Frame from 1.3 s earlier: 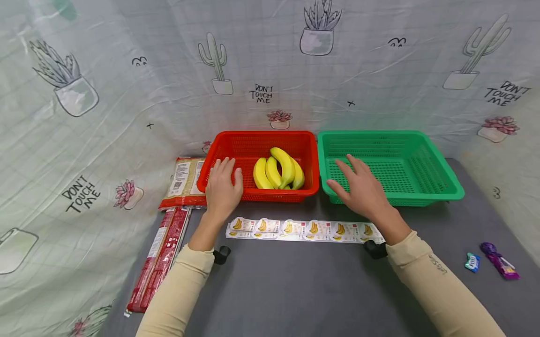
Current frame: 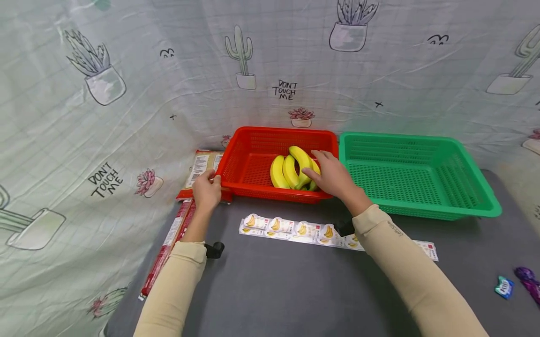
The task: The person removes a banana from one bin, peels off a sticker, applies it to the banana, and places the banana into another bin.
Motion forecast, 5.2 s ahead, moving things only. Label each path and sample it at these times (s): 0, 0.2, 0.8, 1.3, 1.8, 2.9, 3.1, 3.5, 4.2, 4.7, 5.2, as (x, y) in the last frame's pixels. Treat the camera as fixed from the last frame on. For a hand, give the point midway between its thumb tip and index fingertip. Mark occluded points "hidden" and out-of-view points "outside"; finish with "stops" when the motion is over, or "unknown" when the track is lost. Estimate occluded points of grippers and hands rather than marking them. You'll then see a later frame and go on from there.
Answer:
yellow banana: (303, 162) (303, 162) (303, 162) (302, 160) (300, 160) (300, 157) (300, 155) (299, 152) (296, 154) (302, 166) (307, 188)
right hand: (306, 161) (303, 160) (300, 157) (301, 157) (301, 157) (300, 154) (300, 151) (299, 149) (297, 151) (302, 166) (308, 189)

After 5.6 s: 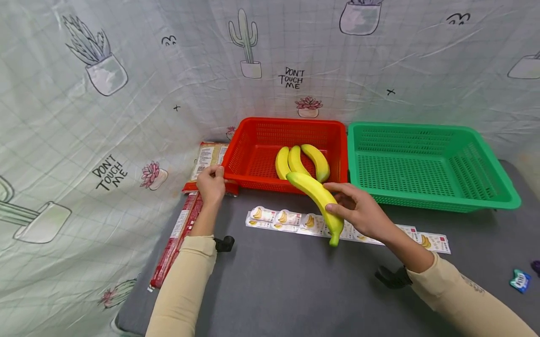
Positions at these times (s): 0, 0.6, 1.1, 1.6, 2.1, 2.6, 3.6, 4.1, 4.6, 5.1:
yellow banana: (323, 198) (331, 237) (330, 254) stops
white banana-print sticker: (262, 214) (262, 214) (262, 214) (262, 214) (262, 214) (262, 214) (264, 213) (269, 208) (277, 206) (277, 206)
long white strip of banana stickers: (332, 224) (332, 224) (332, 224) (332, 224) (332, 224) (332, 224) (335, 223) (338, 221) (350, 222) (351, 223)
left hand: (219, 166) (219, 166) (219, 167) (218, 167) (227, 184) (256, 209) (256, 211) (263, 205) (274, 205) (278, 206)
right hand: (323, 199) (328, 233) (326, 251) (325, 251) (324, 251) (324, 250) (324, 250) (317, 214) (278, 199) (277, 204)

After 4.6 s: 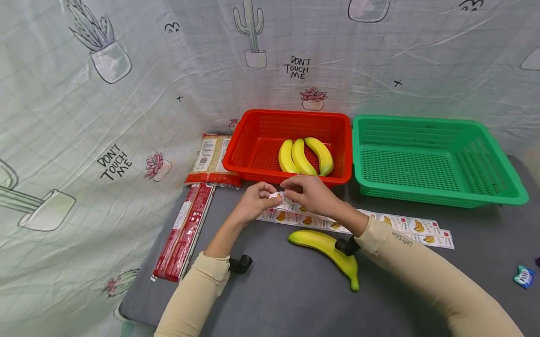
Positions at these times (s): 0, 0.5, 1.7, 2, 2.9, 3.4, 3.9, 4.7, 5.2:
white banana-print sticker: (280, 199) (280, 198) (284, 203) (284, 203) (298, 200) (305, 200) (305, 202) (311, 205) (313, 197)
left hand: (277, 198) (281, 199) (276, 196) (276, 197) (267, 201) (263, 202) (280, 188) (302, 200) (302, 193)
right hand: (281, 192) (280, 197) (281, 198) (283, 198) (295, 194) (304, 195) (305, 196) (309, 198) (323, 201)

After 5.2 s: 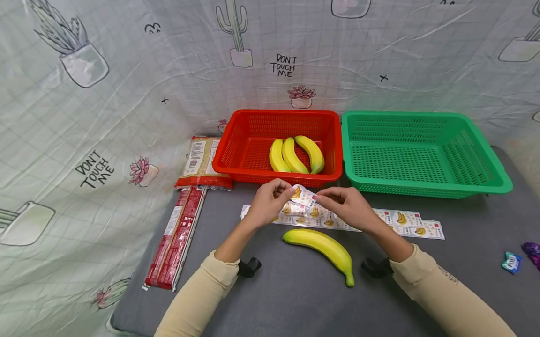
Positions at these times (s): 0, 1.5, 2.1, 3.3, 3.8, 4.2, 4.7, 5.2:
white banana-print sticker: (303, 197) (321, 236) (320, 237) (320, 238) (319, 237) (320, 237) stops
left hand: (293, 192) (309, 234) (308, 233) (316, 237) stops
right hand: (315, 199) (332, 245) (330, 247) (333, 245) (326, 242) (326, 244) (328, 245) (339, 228)

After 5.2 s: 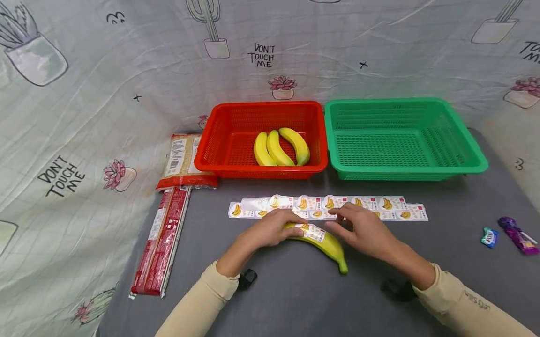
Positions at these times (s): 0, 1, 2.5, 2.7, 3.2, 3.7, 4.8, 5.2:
yellow banana: (321, 240) (321, 240) (385, 149) (398, 141) (405, 150) (398, 162) (391, 164) (391, 164)
white banana-print sticker: (312, 233) (313, 233) (372, 146) (388, 138) (398, 148) (393, 160) (385, 161) (385, 161)
left hand: (304, 230) (305, 231) (360, 148) (375, 138) (388, 147) (381, 160) (258, 125) (191, 154)
right hand: (328, 220) (489, 161) (483, 164) stops

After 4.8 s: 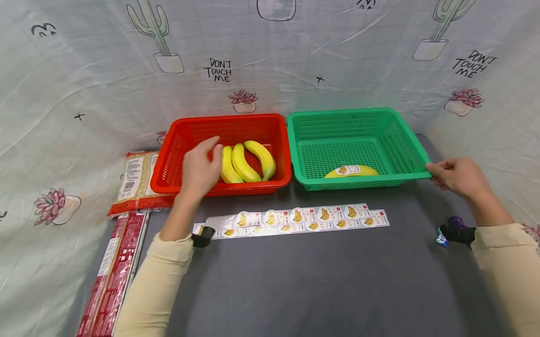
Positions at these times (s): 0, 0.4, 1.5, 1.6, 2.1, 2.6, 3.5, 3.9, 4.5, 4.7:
yellow banana: (240, 166) (240, 166) (240, 166) (240, 166) (240, 166) (240, 166) (236, 165) (237, 165) (237, 154) (239, 148)
left hand: (217, 141) (145, 175) (149, 178) stops
right hand: (429, 170) (430, 169) (435, 163) (431, 158) (319, 132) (242, 156) (237, 165) (237, 165) (237, 152) (237, 143)

